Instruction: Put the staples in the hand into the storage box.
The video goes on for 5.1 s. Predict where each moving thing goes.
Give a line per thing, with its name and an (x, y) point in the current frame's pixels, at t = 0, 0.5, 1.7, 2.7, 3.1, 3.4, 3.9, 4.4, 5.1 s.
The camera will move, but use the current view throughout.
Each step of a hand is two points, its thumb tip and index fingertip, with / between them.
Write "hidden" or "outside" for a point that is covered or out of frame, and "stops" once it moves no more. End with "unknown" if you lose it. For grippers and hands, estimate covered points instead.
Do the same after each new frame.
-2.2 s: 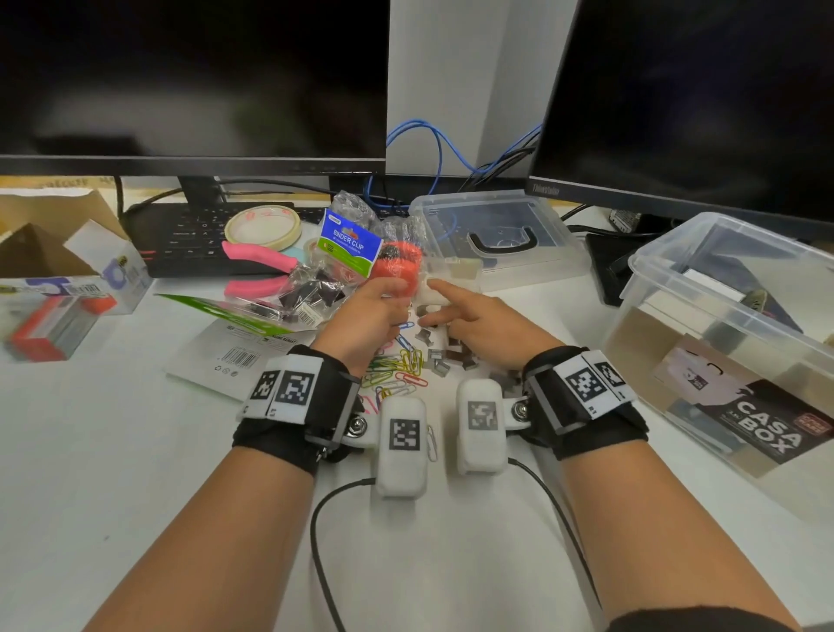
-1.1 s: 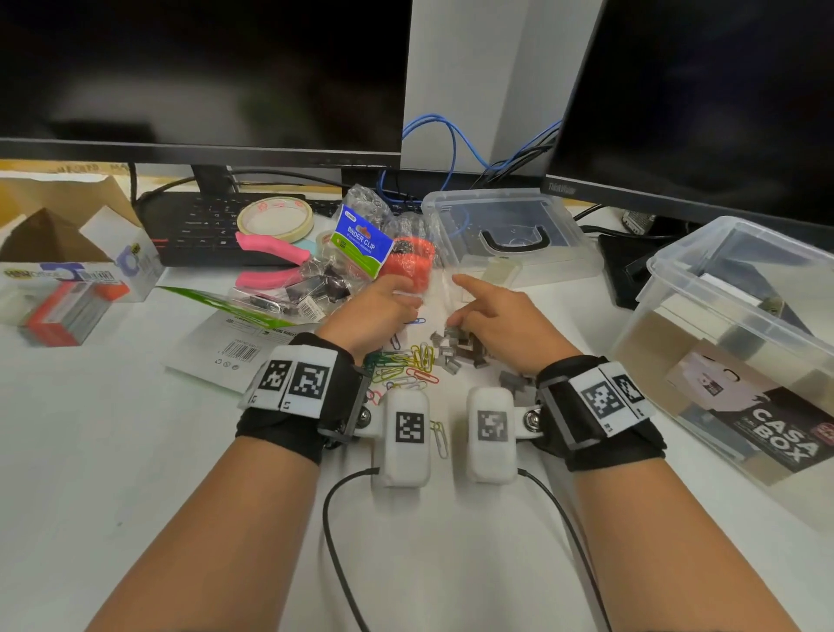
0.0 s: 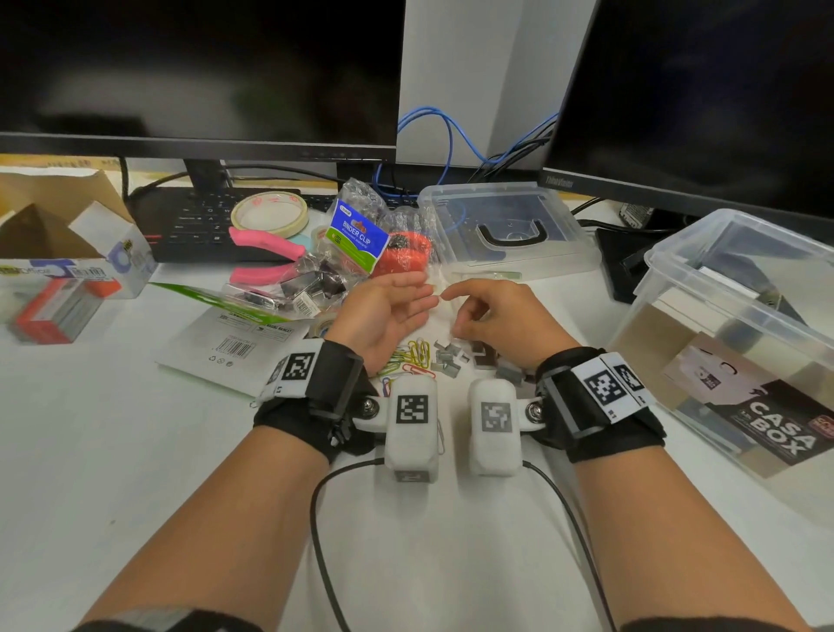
bunch of silver staple strips: hidden (384, 302) (399, 311) (431, 314) (409, 306) (411, 308) (427, 310) (420, 308) (435, 313)
left hand: (415, 293)/(425, 277) (374, 260)/(402, 277) (401, 274)/(421, 285) (430, 272)/(446, 284) (410, 275)/(425, 286) (414, 276)/(431, 286) (431, 279)/(443, 283) (426, 280)/(440, 283) (441, 286)/(457, 290)
right hand: (455, 328)/(439, 299) (431, 294)/(427, 287) (434, 354)/(437, 336) (452, 285)/(441, 274) (432, 351)/(443, 350) (437, 346)/(445, 351) (460, 272)/(454, 269) (453, 327)/(455, 335) (454, 279)/(450, 282)

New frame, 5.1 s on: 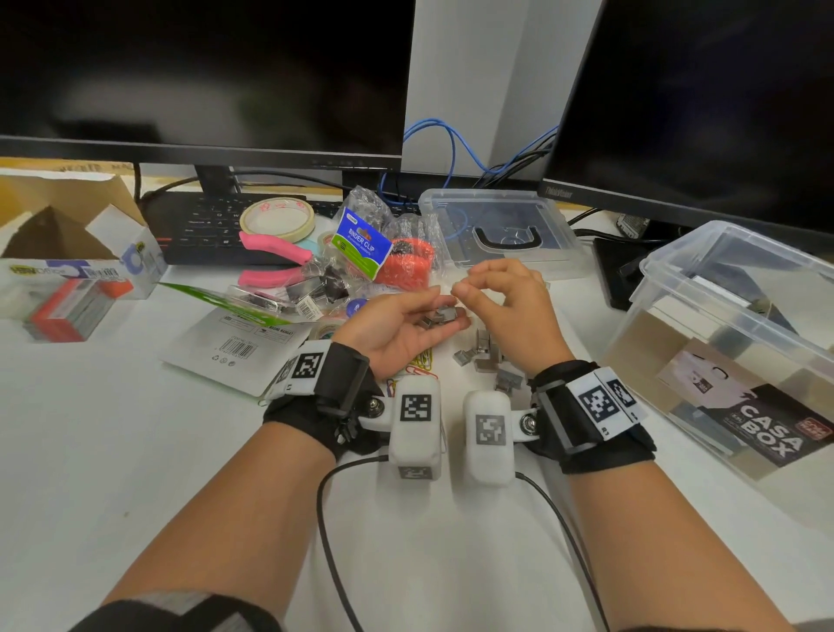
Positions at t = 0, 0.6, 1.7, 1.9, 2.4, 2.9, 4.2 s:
left hand: (444, 291)/(460, 295) (588, 275)/(601, 275) outside/(819, 350) outside (475, 288)/(493, 284) (452, 288)/(469, 296) (454, 288)/(470, 293)
right hand: (457, 284)/(452, 287) (694, 230)/(675, 231) outside outside (531, 326)/(520, 325) (497, 324)/(486, 309) (491, 315)/(488, 311)

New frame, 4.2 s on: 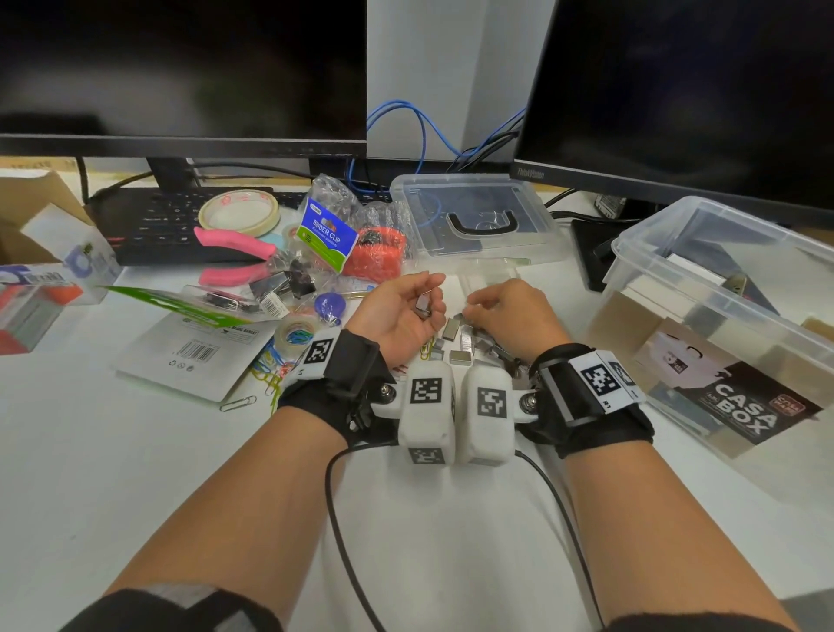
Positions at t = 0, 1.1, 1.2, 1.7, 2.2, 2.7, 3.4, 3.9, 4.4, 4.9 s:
bunch of silver staple strips: (422, 304) (421, 303) (422, 304) (426, 303) (426, 303) (425, 303) (422, 302) (441, 312) (423, 300) (432, 307)
left hand: (427, 277)/(442, 282) (425, 276)/(444, 280) (425, 276)/(444, 280) (426, 278)/(447, 284) (425, 279)/(445, 284) (427, 276)/(447, 283) (423, 275)/(444, 284) (441, 276)/(463, 288) (432, 279)/(448, 275) (433, 272)/(450, 275)
right hand: (466, 304)/(463, 299) (468, 303)/(463, 312) (474, 303)/(468, 315) (456, 316)/(465, 312) (434, 334)/(454, 317) (455, 326)/(457, 314) (458, 321)/(455, 321) (446, 284)/(446, 271) (465, 312)/(456, 303) (465, 270)/(457, 272)

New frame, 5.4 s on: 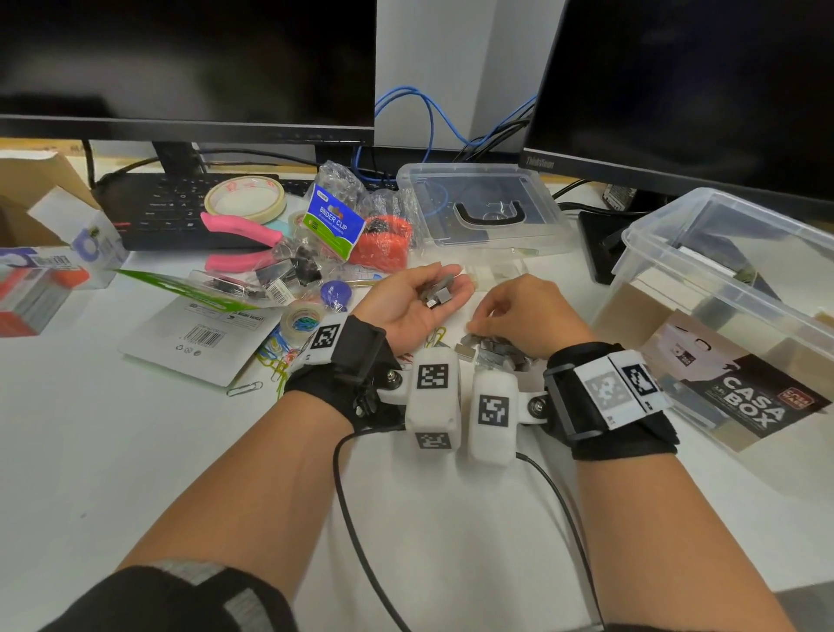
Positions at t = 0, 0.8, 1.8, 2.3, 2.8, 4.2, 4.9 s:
bunch of silver staple strips: (437, 293) (451, 306) hidden hidden hidden hidden hidden
left hand: (445, 268)/(463, 273) (472, 282)/(486, 278) (803, 329)/(801, 327) outside/(829, 315) (528, 251)/(542, 243) (466, 262)/(487, 272) (455, 258)/(458, 272)
right hand: (468, 319)/(477, 322) (500, 246)/(494, 251) outside outside (527, 320)/(529, 315) (492, 286)/(499, 278) (467, 320)/(472, 307)

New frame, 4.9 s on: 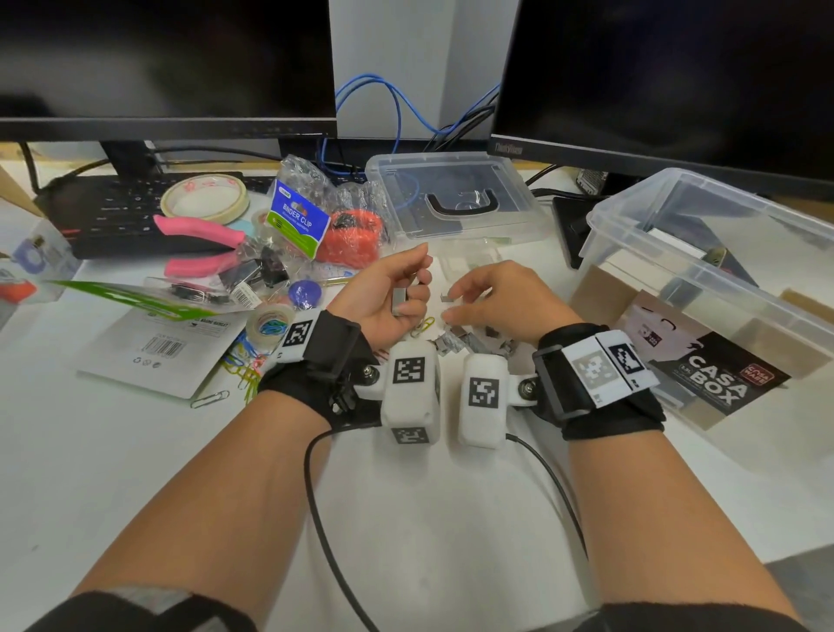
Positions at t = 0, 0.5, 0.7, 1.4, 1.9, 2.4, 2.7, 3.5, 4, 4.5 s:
bunch of silver staple strips: (400, 297) (414, 294) (415, 290) (413, 287) (407, 288) (421, 292) (403, 285) (418, 294) (397, 289) (410, 291)
left hand: (426, 251)/(429, 264) (424, 247)/(440, 261) (426, 247)/(441, 260) (429, 259)/(437, 258) (426, 264)/(432, 256) (424, 241)/(448, 250) (420, 257)/(430, 255) (427, 246)/(448, 258) (411, 253)/(426, 262) (419, 250)/(438, 264)
right hand: (440, 313)/(446, 300) (460, 308)/(456, 305) (468, 277)/(466, 273) (452, 290)/(443, 281) (442, 304)/(437, 291) (431, 255)/(433, 238) (432, 305)/(427, 297) (444, 245)/(436, 251) (440, 324)/(444, 313) (458, 265)/(451, 255)

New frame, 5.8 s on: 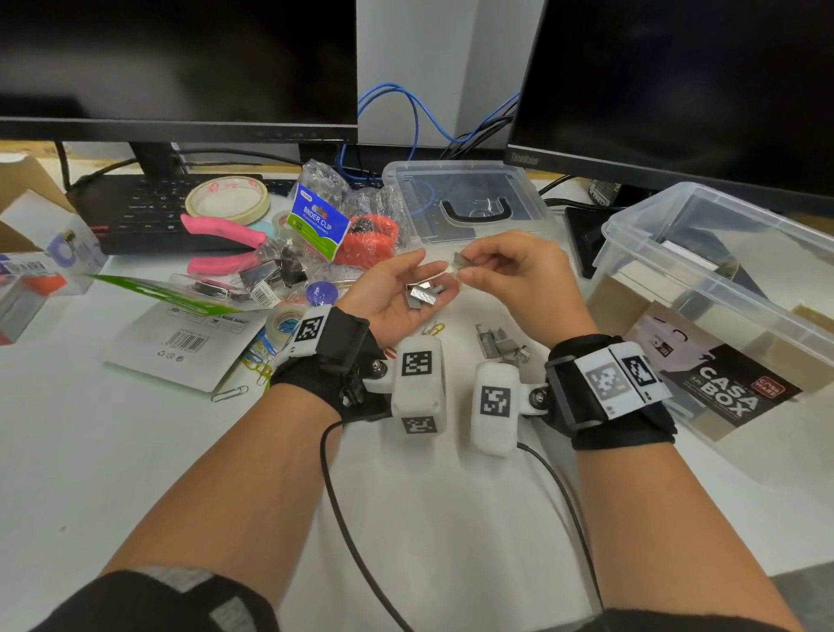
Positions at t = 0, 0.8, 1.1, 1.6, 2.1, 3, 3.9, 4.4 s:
bunch of silver staple strips: (422, 295) (428, 296) (434, 300) (437, 303) (429, 301) (443, 305) (433, 298) (430, 307)
left hand: (428, 251)/(450, 266) (444, 260)/(458, 271) (445, 259)/(462, 279) (452, 262)/(476, 275) (448, 279)/(462, 278) (450, 254)/(485, 287) (441, 262)/(459, 278) (448, 264)/(469, 270)
right hand: (457, 271)/(459, 251) (470, 323)/(478, 326) (472, 300)/(477, 309) (457, 271)/(449, 275) (466, 343)/(478, 321) (457, 277)/(458, 268) (481, 270)/(482, 272) (441, 282)/(440, 259)

